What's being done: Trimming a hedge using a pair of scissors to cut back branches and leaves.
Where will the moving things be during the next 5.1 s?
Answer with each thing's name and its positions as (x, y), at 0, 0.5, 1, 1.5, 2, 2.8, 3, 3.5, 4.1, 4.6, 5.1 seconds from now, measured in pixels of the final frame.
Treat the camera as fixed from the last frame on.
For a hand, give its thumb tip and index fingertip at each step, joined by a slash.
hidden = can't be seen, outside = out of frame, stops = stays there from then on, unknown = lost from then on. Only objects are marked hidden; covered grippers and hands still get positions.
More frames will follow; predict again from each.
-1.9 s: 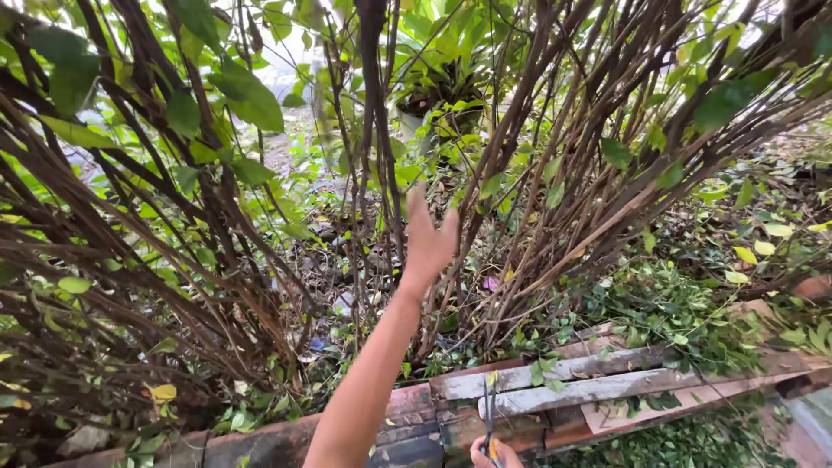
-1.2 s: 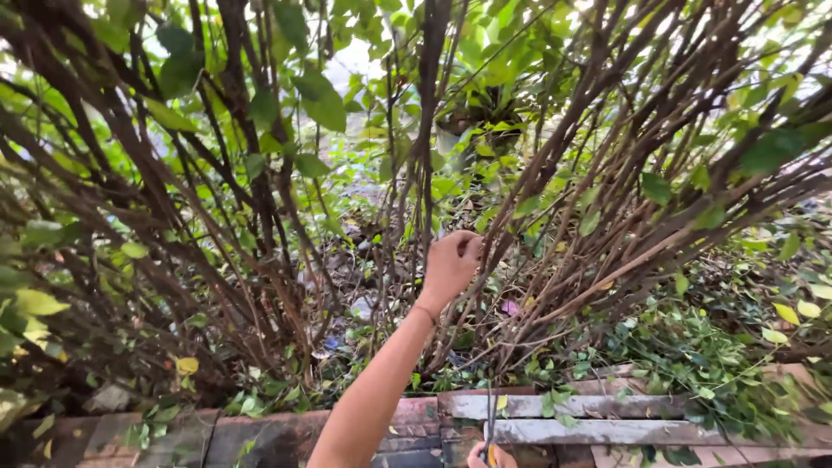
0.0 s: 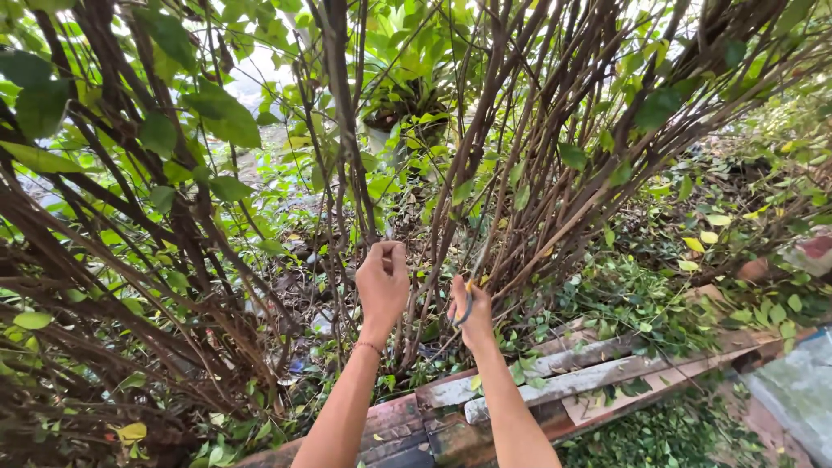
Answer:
scissors with grey and orange handles: (471, 286) (458, 279) (459, 263) (454, 246) (453, 249) (459, 240) (458, 234) (461, 252) (483, 344) (481, 334) (486, 268)
thin sprig with light green leaves: hidden hidden hidden hidden hidden hidden hidden hidden (410, 198) (422, 234) (407, 241)
left hand: (400, 247)/(398, 247) (349, 358)/(357, 369) (364, 404)/(359, 386) (414, 181)/(424, 169) (419, 194)/(426, 188) (421, 200)/(426, 202) (420, 209)/(423, 212) (409, 209)/(412, 200) (433, 209)/(420, 228) (393, 251)/(395, 250) (370, 247)/(372, 239)
right hand: (457, 277)/(451, 296) (443, 274)/(444, 292) (454, 251)/(443, 270) (446, 242)/(440, 255) (445, 238)/(437, 244) (454, 232)/(445, 252) (457, 218)/(445, 245) (454, 246)/(446, 272) (474, 342)/(463, 350) (478, 355)/(462, 331) (464, 290)/(474, 294)

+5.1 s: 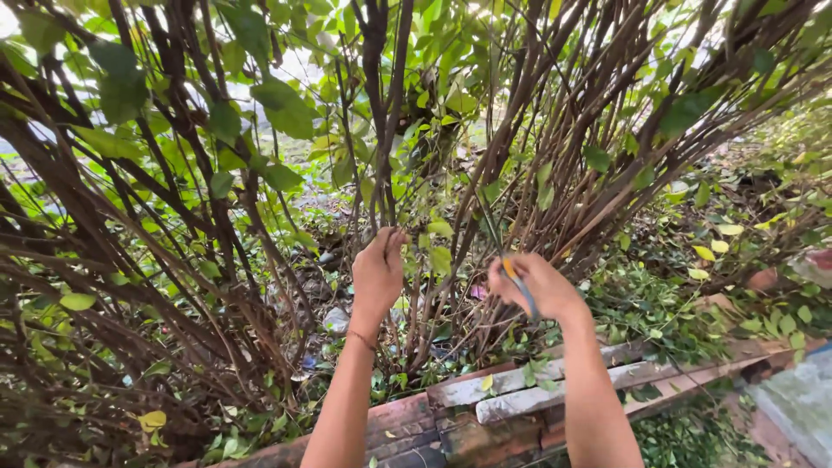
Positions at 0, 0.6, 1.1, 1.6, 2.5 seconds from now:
scissors with grey and orange handles: (506, 264) (471, 230) (480, 231) (484, 259) (440, 207)
thin sprig with light green leaves: (432, 234) (429, 237) (434, 235) (430, 237) (427, 273)
left hand: (397, 238)/(398, 232) (399, 240)/(402, 236) (399, 242)/(401, 237) (400, 261)/(399, 266) (410, 277)/(415, 288)
right hand: (484, 284)/(493, 288) (447, 239)/(477, 250) (455, 243)/(487, 254) (506, 271)/(462, 276) (461, 194)/(417, 227)

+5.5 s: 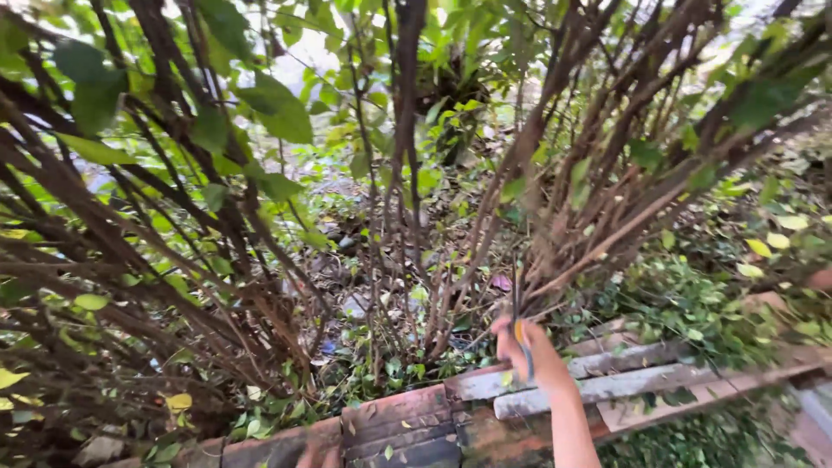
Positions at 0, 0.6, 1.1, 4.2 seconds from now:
scissors with grey and orange handles: (519, 325) (501, 249) (504, 269) hidden
left hand: (351, 423)/(339, 403) (461, 166)/(456, 146) (465, 179)/(466, 178) (485, 138)/(488, 137)
right hand: (497, 334)/(494, 332) (483, 240)/(478, 253) (483, 261)/(479, 274) unknown

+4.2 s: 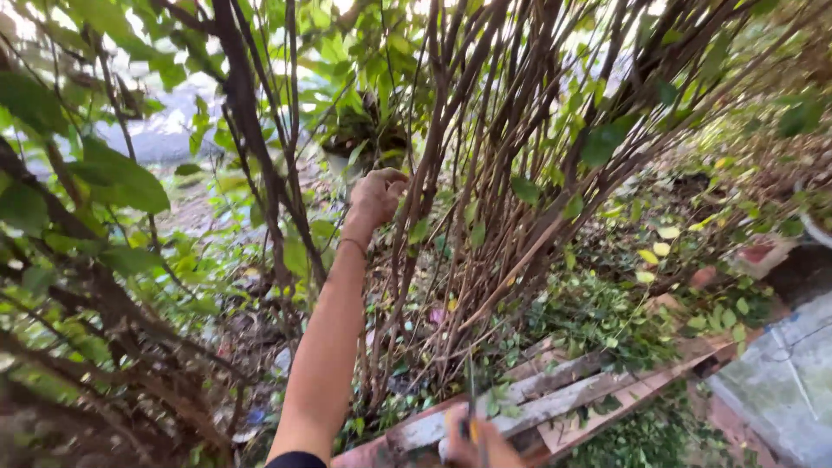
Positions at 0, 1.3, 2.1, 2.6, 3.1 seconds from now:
scissors with grey and orange handles: hidden (429, 248) (431, 241) (435, 239) (431, 327)
left hand: (401, 183)/(404, 181) (382, 190)/(386, 186) (369, 195)/(372, 194) (364, 195)/(366, 194) (362, 337)/(367, 326)

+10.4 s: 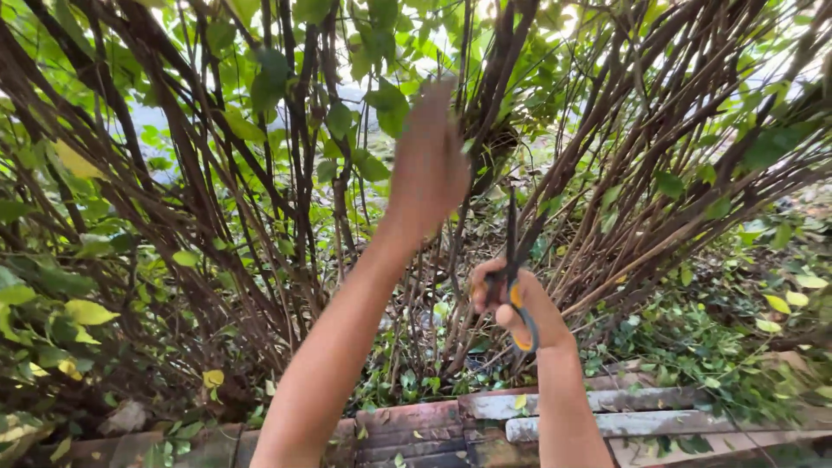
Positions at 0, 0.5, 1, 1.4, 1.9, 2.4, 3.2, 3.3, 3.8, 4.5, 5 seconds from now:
scissors with grey and orange handles: (512, 279) (537, 287) (521, 305) (528, 322) (542, 348) (503, 343) (482, 209) (481, 206) (467, 195) (408, 163) (390, 160)
left hand: (446, 132)/(451, 79) (412, 44)/outside (430, 94)/(419, 55) (413, 137)/(418, 135) (422, 104)/(432, 92) (406, 183)/(413, 177) (390, 211)/(400, 210) (390, 211)/(401, 211) (386, 216)/(399, 215) stops
right hand: (513, 296)/(483, 280) (517, 307)/(507, 282) (499, 319)/(491, 301) (504, 340)/(498, 330) (513, 366)/(509, 349) (491, 361)/(481, 343) (463, 247)/(543, 225) (456, 241)/(538, 227) (447, 234)/(522, 228) (411, 232)/(465, 175) (379, 200)/(434, 154)

